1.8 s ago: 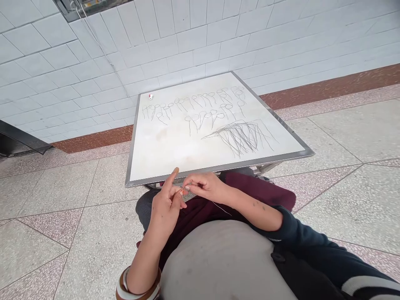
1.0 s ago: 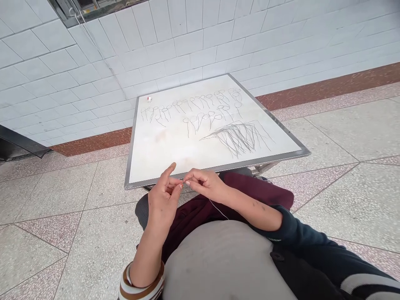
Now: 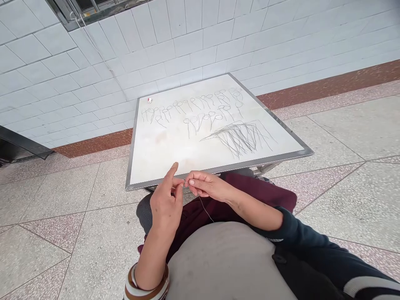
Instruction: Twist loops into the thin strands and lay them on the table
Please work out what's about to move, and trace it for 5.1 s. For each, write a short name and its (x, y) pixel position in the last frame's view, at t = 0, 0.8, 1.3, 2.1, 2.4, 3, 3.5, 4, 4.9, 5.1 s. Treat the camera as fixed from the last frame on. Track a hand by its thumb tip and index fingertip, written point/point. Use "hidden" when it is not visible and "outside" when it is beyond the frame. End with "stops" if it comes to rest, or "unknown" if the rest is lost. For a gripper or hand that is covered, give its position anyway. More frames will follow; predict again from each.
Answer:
thin wire strand: (196, 190) (199, 190) (194, 193) (193, 193) (189, 186) (189, 188) (188, 189) (187, 191) (181, 197) (180, 192)
left hand: (180, 185)/(176, 165) (183, 185)/(184, 167) (180, 185)/(181, 166) (181, 184)/(180, 166) (181, 183)/(177, 165) (180, 181)/(175, 167) (177, 182)/(171, 168) (176, 184)/(172, 169) (142, 184)/(133, 173) (157, 183)/(147, 170)
right hand: (189, 181)/(187, 187) (189, 180)/(191, 185) (188, 182)/(189, 185) (188, 180)/(189, 179) (187, 180)/(191, 175) (183, 186)/(183, 191) (183, 187)/(177, 189) (182, 189)/(181, 193) (198, 193)/(198, 198) (192, 186)/(190, 187)

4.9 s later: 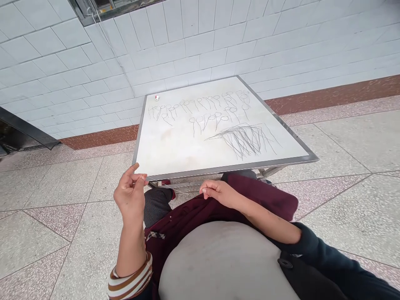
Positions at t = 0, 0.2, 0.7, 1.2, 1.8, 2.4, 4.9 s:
thin wire strand: (184, 191) (184, 186) (197, 179) (200, 174) (205, 180) (222, 152) hidden
left hand: (148, 175)/(140, 164) (163, 175)/(153, 162) (166, 174)/(165, 167) (178, 181)/(173, 171) (181, 184)/(177, 173) (190, 190)/(187, 182) (155, 191)/(148, 186)
right hand: (201, 188)/(201, 194) (196, 181)/(194, 182) (190, 172)/(192, 174) (195, 169)/(192, 168) (197, 170)/(192, 172) (218, 147)/(215, 148) (194, 135)/(193, 137)

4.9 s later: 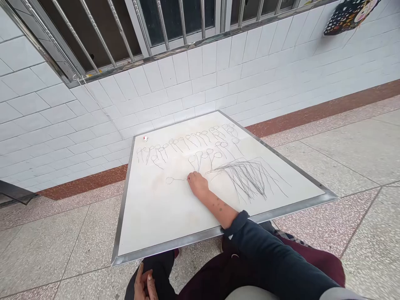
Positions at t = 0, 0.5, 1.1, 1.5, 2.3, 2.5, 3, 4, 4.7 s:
thin wire strand: (178, 179) (172, 200) (179, 273) (184, 294) outside outside (194, 295) (196, 286) (201, 298)
left hand: (149, 274)/(140, 263) (145, 269)/(138, 257) (152, 278)/(152, 258) (166, 290)/(165, 263) outside/(164, 266) outside/(166, 269) outside/(170, 285) outside/(136, 288) outside/(189, 265)
right hand: (190, 179)/(189, 180) (192, 209)/(190, 208) (192, 271)/(190, 262) outside/(184, 286) (189, 291)/(190, 290) (191, 292)/(190, 290) (200, 288)/(196, 290) (206, 281)/(207, 286) (202, 298)/outside

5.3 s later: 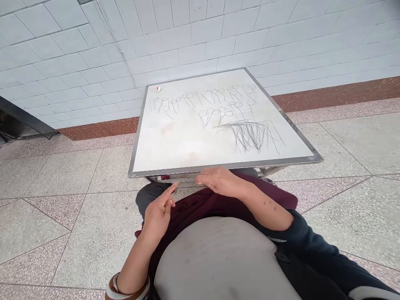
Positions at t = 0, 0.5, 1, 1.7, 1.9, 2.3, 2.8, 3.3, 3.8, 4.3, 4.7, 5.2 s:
thin wire strand: (193, 182) (193, 181) (189, 179) (191, 175) (191, 175) (191, 173) (193, 168) (187, 176) (189, 187) (183, 184) (182, 181) (176, 184)
left hand: (168, 199)/(172, 184) (185, 187)/(192, 173) (184, 182)/(179, 165) (184, 181)/(185, 164) (185, 180)/(185, 164) (181, 177)/(176, 162) (176, 181)/(173, 169) (180, 181)/(177, 166) (180, 177)/(176, 164) (177, 176)/(173, 165) (178, 174)/(172, 163) (167, 171)/(161, 159)
right hand: (207, 179)/(202, 187) (198, 181)/(195, 185) (193, 179)/(191, 183) (192, 175)/(193, 179) (191, 173)/(192, 178) (192, 170)/(193, 174) (196, 166)/(196, 170) (188, 176)/(189, 176) (184, 184)/(183, 184) (183, 187)/(180, 184) (182, 183)/(182, 183) (180, 186)/(181, 189)

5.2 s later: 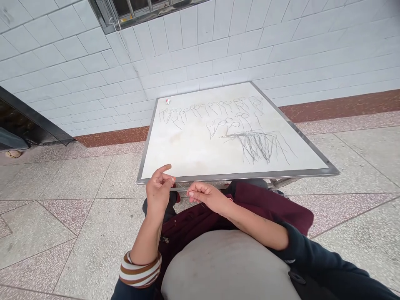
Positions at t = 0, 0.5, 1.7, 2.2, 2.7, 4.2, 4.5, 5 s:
thin wire strand: (184, 190) (185, 191) (203, 185) (221, 159) (237, 142) hidden hidden hidden
thin wire strand: hidden hidden hidden hidden hidden hidden (192, 144) (195, 176)
left hand: (175, 177)/(170, 165) (163, 177)/(157, 167) (181, 192)/(173, 179) (187, 194)/(183, 188) (190, 202)/(188, 198) (189, 204)/(188, 202) (185, 198)/(182, 193) (186, 175)/(184, 167)
right hand: (188, 192)/(189, 195) (197, 200)/(200, 204) (207, 191)/(208, 195) (221, 162)/(221, 166) (235, 148)/(234, 148) unknown

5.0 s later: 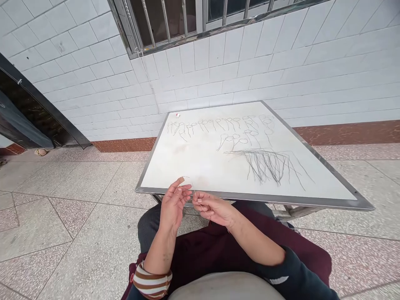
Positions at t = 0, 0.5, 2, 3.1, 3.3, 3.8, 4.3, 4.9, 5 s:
thin wire strand: (192, 189) (186, 202) (201, 216) (195, 208) (196, 210) (203, 203) (192, 212) (194, 221) (195, 220)
left hand: (183, 187)/(182, 179) (186, 198)/(180, 187) (195, 212)/(191, 191) (194, 216)/(191, 192) (194, 222)/(190, 195) (187, 223)/(185, 202) (193, 213)/(195, 198) (195, 224)/(191, 198) (195, 228)/(193, 201)
right hand: (197, 203)/(197, 202) (193, 203)/(191, 208) (199, 195)/(194, 198) (197, 201)/(197, 208) (197, 205)/(197, 212) (206, 196)/(205, 202) (194, 211)/(193, 217) (195, 216)/(196, 223) (195, 214)/(197, 222)

